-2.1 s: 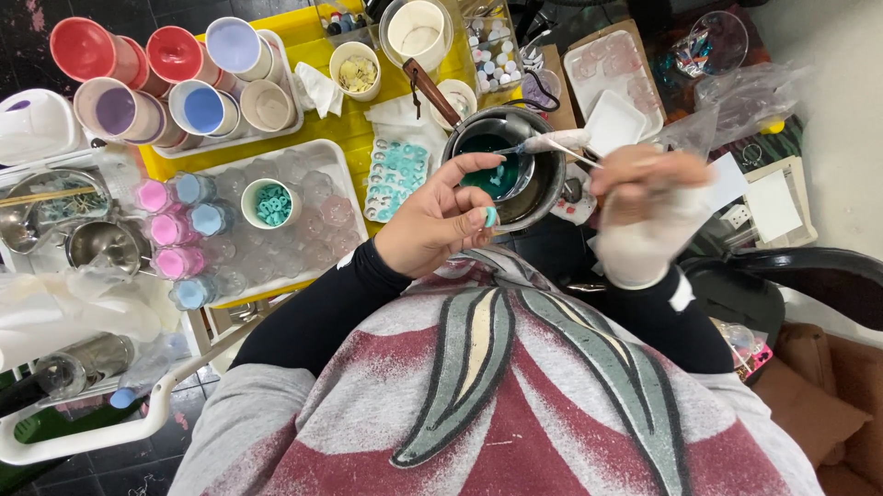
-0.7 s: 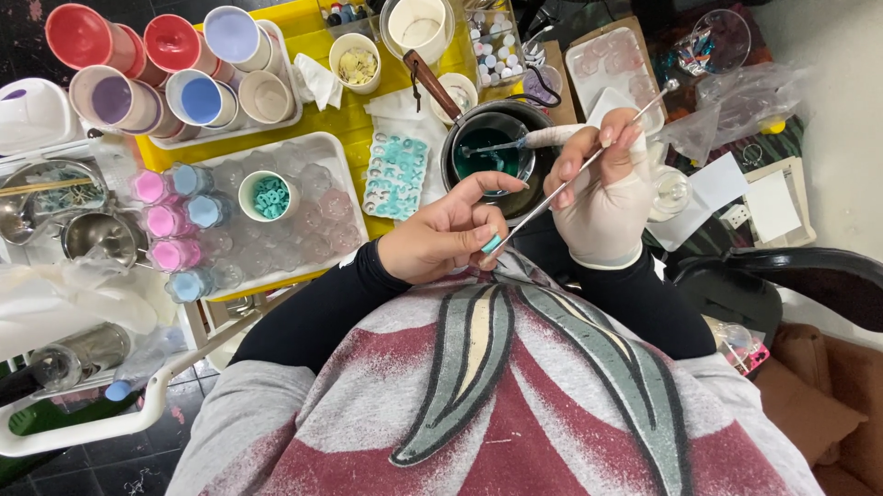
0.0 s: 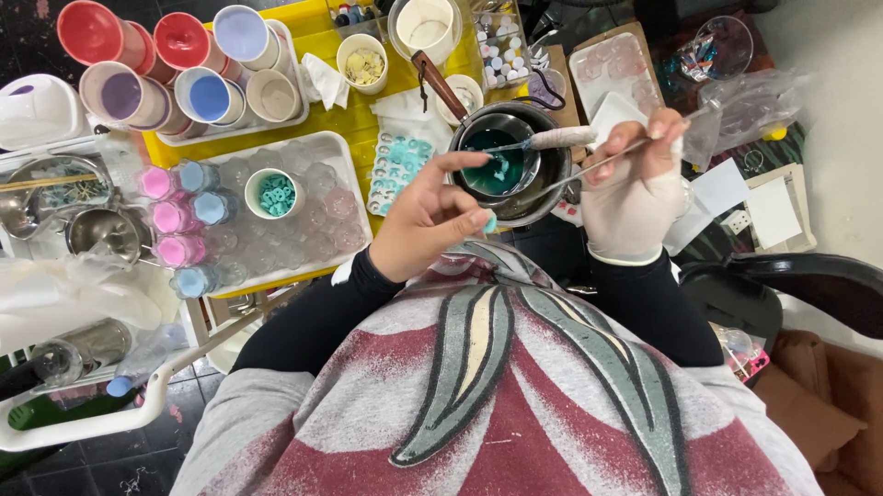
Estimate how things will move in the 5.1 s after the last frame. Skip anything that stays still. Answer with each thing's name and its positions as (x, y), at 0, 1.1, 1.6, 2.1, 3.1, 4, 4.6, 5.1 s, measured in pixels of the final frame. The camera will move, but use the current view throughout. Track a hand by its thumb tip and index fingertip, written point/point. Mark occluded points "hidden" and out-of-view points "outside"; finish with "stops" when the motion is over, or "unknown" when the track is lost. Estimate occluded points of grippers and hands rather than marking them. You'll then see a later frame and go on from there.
thin metal rod with ball tip: (607, 161) (590, 208) (615, 207) (565, 216) (529, 218) (534, 182) (547, 204) (546, 205)
small teal molded letter: (490, 220) (432, 221) (436, 214) (462, 218) (474, 226) (481, 199) (492, 224) (489, 225)
left hand: (483, 221)/(488, 167) (423, 230)/(435, 204) (439, 229)/(437, 199) (476, 239)/(461, 206) (482, 248)/(469, 213) (474, 224)/(483, 205) (488, 298)/(463, 298) (481, 292)/(482, 299)
right hand: (682, 129)/(651, 145) (603, 219)/(622, 173) (617, 226)/(608, 187) (595, 229)/(556, 240) (500, 230)/(504, 202) (486, 208)/(483, 198) (495, 243)/(486, 216) (493, 245)/(483, 216)

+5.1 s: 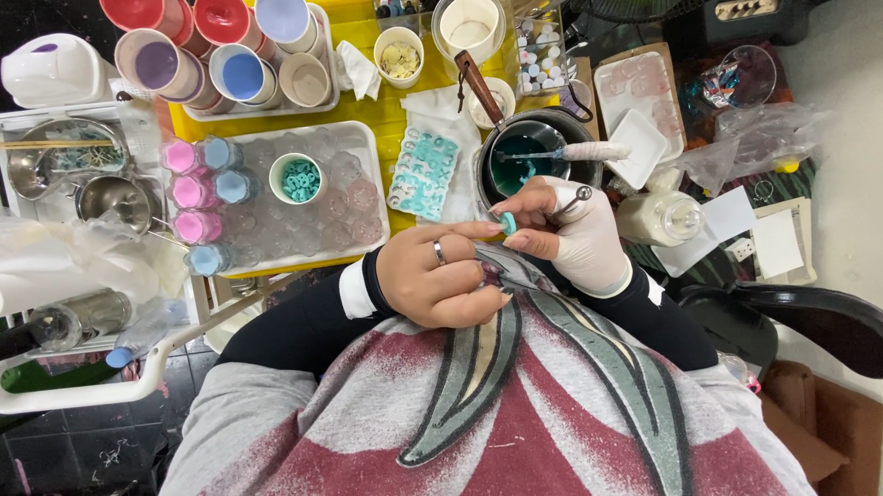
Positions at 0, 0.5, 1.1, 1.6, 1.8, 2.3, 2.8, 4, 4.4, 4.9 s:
thin metal rod with ball tip: (566, 208) (566, 208) (555, 221) (523, 217) (524, 216) (538, 198) (569, 205) (575, 206) (537, 218) (482, 235)
silicone letter mold with teal filling: (422, 174) (422, 174) (422, 174) (422, 174) (422, 174) (422, 174) (408, 169) (407, 183) (419, 172) (502, 160)
small teal molded letter: (508, 223) (507, 222) (507, 204) (491, 200) (460, 198) hidden hidden hidden hidden hidden
left hand: (497, 288)/(500, 294) (501, 292)/(503, 292) (461, 181)/(462, 182) (480, 200)/(501, 174) (451, 203)/(467, 175) (292, 182)/(284, 174) (421, 164)/(399, 124) (394, 176)/(393, 154) (391, 171)/(395, 137) (455, 168)/(460, 140)
right hand: (510, 243)/(502, 214) (507, 244)/(502, 213) (503, 223)/(510, 189) (498, 220)/(494, 184) (495, 226)/(498, 178) (503, 207)/(510, 178) (536, 198)/(537, 181) (547, 198)/(545, 186) (497, 207)/(493, 183) (486, 211)/(462, 200)

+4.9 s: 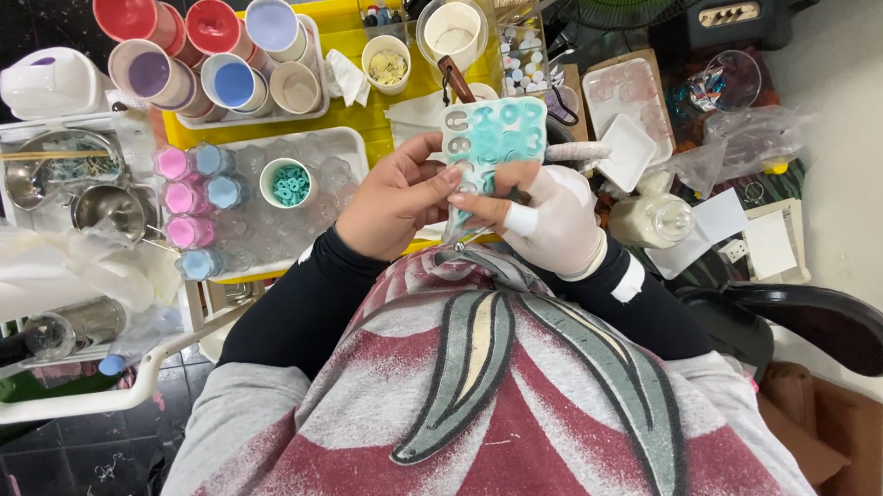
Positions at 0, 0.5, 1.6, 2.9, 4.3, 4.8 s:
thin metal rod with ball tip: (477, 236) (489, 250) (586, 161) (559, 169) (577, 166) (574, 172)
silicone letter mold with teal filling: (493, 158) (498, 163) (418, 183) (415, 173) stops
left hand: (450, 170)/(455, 144) (456, 166)/(467, 142) (396, 172)/(389, 156) (509, 181)/(512, 170) (533, 187)/(537, 164) (530, 192)/(539, 171)
right hand: (481, 212)/(457, 201) (482, 214)/(475, 207) (547, 168)/(551, 160) (534, 179)/(547, 168) (538, 182)/(544, 172) (535, 187)/(538, 194)

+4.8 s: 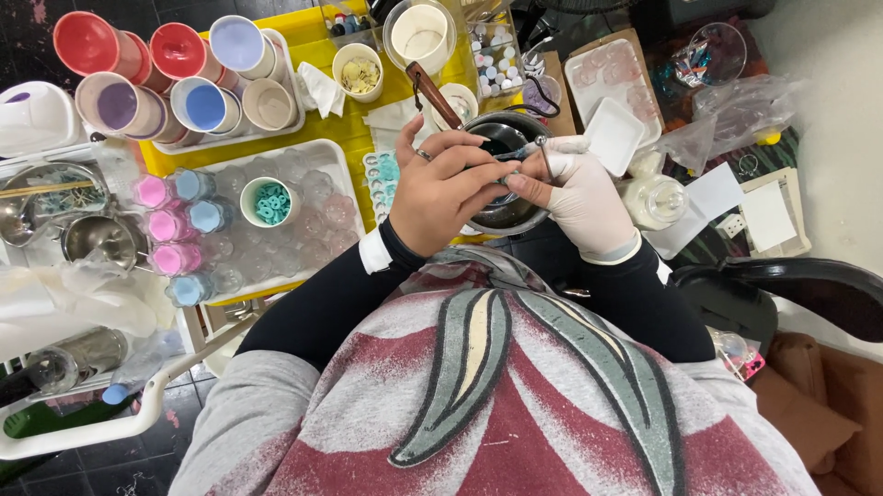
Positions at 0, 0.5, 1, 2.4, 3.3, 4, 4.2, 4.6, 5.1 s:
thin metal rod with ball tip: (548, 164) (546, 166) (540, 163) (551, 172) (562, 173) (466, 231) (475, 234) (502, 223) (548, 201)
silicone letter mold with teal filling: (382, 185) (382, 185) (382, 185) (395, 182) (398, 189) (427, 190) (451, 181) (475, 158) (457, 156)
left hand: (505, 189)/(511, 166) (490, 195)/(508, 184) (486, 201)/(493, 181) (413, 161)/(371, 145) (375, 151)/(370, 170) (390, 181)/(400, 186) (419, 184)/(430, 184) (439, 182)/(451, 174) (414, 174)/(427, 174)
right hand: (509, 182)/(515, 189) (516, 192)/(512, 191) (512, 188)/(506, 187) (534, 180)/(520, 186) (545, 181)/(530, 183) (442, 199)/(439, 170) (443, 214)/(454, 156) (463, 191)/(475, 148) (476, 187)/(480, 160)

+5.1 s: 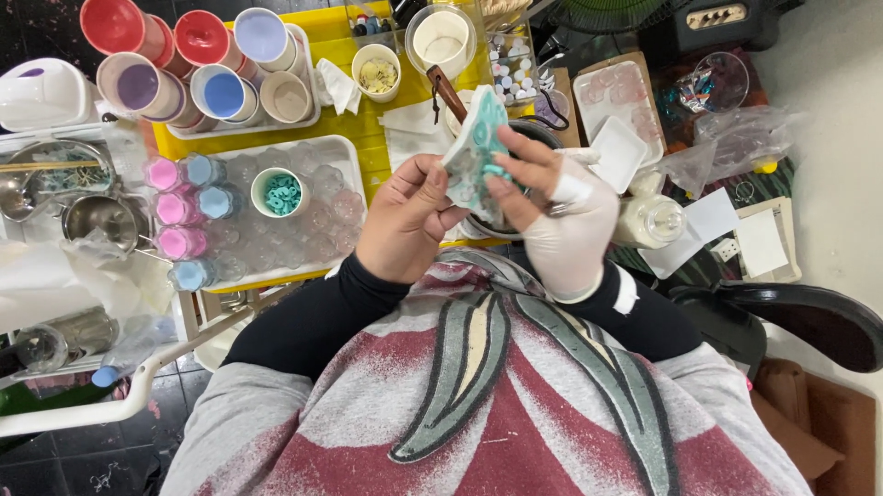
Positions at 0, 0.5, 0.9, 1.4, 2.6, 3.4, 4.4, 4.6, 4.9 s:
thin metal rod with ball tip: (562, 203) (603, 186) (591, 193) (591, 185) (556, 164) (538, 172) stops
silicone letter mold with teal filling: (477, 154) (387, 174) (404, 180) (404, 171) (405, 162) stops
small teal molded letter: (495, 171) (548, 169) (541, 177) (551, 178) (500, 174) stops
left hand: (432, 171)/(444, 173) (331, 142)/(345, 143) (385, 132)/(394, 142) (404, 140)/(370, 121) (500, 188)/(506, 158) (500, 188)/(502, 161) (497, 183)/(500, 141) stops
right hand: (494, 185)/(499, 160) (549, 176)/(546, 163) (545, 184)/(542, 174) (566, 171)/(553, 185) (530, 171)/(530, 171) (515, 173)/(520, 167) stops

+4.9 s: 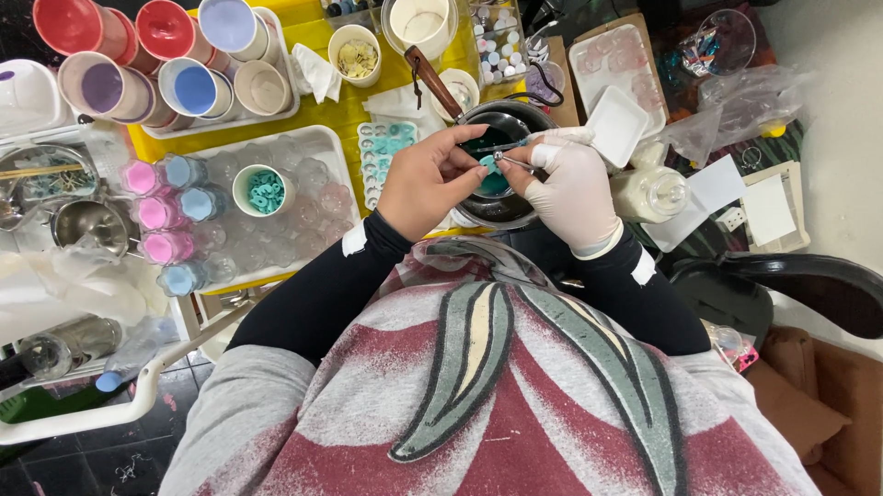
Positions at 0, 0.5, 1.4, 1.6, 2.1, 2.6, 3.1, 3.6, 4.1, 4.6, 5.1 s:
thin metal rod with ball tip: (526, 165) (533, 156) (533, 161) (534, 164) (539, 169) (550, 160) (552, 155) (539, 159) (553, 157) (545, 156) (528, 167)
small teal molded letter: (488, 163) (493, 156) (499, 174) (499, 171) (503, 167) (509, 162) (514, 153) (507, 154) (516, 153) (510, 159) (498, 174)
left hand: (481, 174)/(482, 129) (480, 180)/(513, 151) (502, 190)/(501, 158) (502, 187)/(499, 153) (496, 162)/(495, 165) (498, 161)/(491, 155) (496, 153)/(497, 157) (494, 157)/(499, 169) (493, 168)/(499, 145) (505, 185)/(507, 146) (490, 188)/(489, 167)
right hand: (503, 168)/(507, 159) (502, 156)/(508, 162) (506, 169)/(510, 178) (509, 168)/(510, 177) (512, 163)/(514, 164) (522, 158)/(518, 168) (528, 149)/(524, 148) (517, 153)/(517, 155) (530, 150)/(523, 148) (521, 155)/(521, 157) (503, 170)/(512, 175)

